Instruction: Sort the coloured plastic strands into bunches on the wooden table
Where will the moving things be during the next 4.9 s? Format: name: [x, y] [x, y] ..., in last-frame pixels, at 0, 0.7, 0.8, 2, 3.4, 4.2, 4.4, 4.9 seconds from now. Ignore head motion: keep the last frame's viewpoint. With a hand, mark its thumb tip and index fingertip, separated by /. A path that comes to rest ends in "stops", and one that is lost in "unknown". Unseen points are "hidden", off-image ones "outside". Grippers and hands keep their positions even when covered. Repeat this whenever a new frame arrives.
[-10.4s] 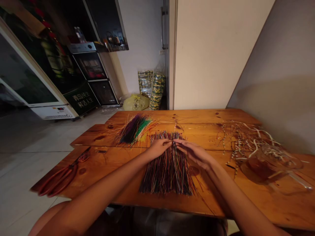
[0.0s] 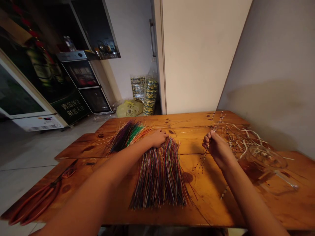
small bunch of black-and-white striped strands: [210, 138] [209, 138] [209, 138] [178, 142] [175, 145] [203, 134] stops
left hand: [163, 144]/[163, 145] [164, 145]/[165, 145] [164, 144]/[165, 145] [169, 126]/[171, 119] [173, 153]/[171, 159] [152, 152]/[155, 151] [153, 149]/[156, 149] [152, 146]/[154, 148]
right hand: [210, 130]/[210, 138] [209, 130]/[208, 138] [209, 130]/[208, 138] [173, 141]/[170, 141] [167, 144]/[165, 145] [201, 125]/[201, 135] [204, 124]/[203, 133] [202, 124]/[201, 133]

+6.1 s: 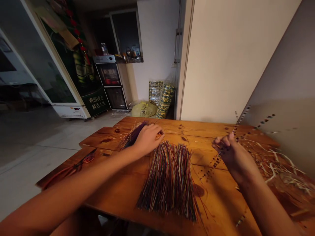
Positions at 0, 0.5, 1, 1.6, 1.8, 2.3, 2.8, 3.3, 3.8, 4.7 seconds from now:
large bunch of mixed-colour plastic strands: [169, 179] [169, 179] [169, 179] [171, 176] [169, 177] [171, 180] [176, 180] [182, 181] [181, 181] [178, 181]
small bunch of black-and-white striped strands: [225, 144] [203, 161] [242, 161] hidden hidden hidden hidden hidden hidden hidden
left hand: [165, 135]/[165, 135] [188, 152]/[199, 155] [179, 174]/[181, 174] [157, 168]/[156, 162] [155, 162]/[156, 160] [170, 164]/[169, 165] [188, 172]/[187, 161] [164, 173]/[166, 167] [168, 165]/[172, 165] [165, 179]/[169, 178]
right hand: [229, 134]/[227, 147] [216, 139]/[207, 150] [229, 149]/[226, 157] [189, 167]/[192, 170] [190, 169]/[192, 169] [178, 175]/[175, 169] [185, 168]/[180, 166] [195, 166]/[192, 168] [188, 169]/[187, 165] [184, 173]/[180, 169]

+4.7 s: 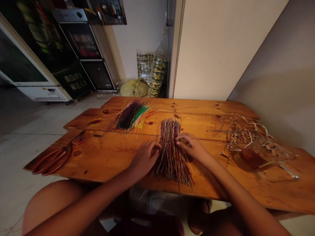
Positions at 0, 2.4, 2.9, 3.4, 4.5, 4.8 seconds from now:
right hand: [176, 145]/[173, 142] [175, 139]/[175, 132] [173, 143]/[171, 137] [177, 137]/[167, 136] [184, 136]/[181, 134] [175, 139]/[175, 134]

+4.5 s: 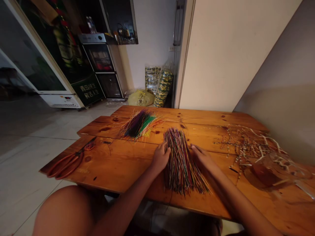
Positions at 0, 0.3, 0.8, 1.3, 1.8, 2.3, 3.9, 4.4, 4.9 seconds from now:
large bunch of mixed-colour plastic strands: [180, 162] [179, 161] [179, 162] [177, 161] [176, 154] [175, 154] [176, 142] hidden hidden
left hand: [171, 148]/[169, 142] [179, 146]/[174, 139] [179, 149]/[175, 140] [175, 205]/[178, 167] [179, 198]/[185, 169] [168, 196]/[169, 161] [168, 154]/[170, 148] unknown
right hand: [191, 147]/[188, 145] [182, 149]/[182, 144] [184, 147]/[184, 141] [184, 146]/[184, 138] [185, 146]/[183, 139] [184, 182]/[189, 155] unknown

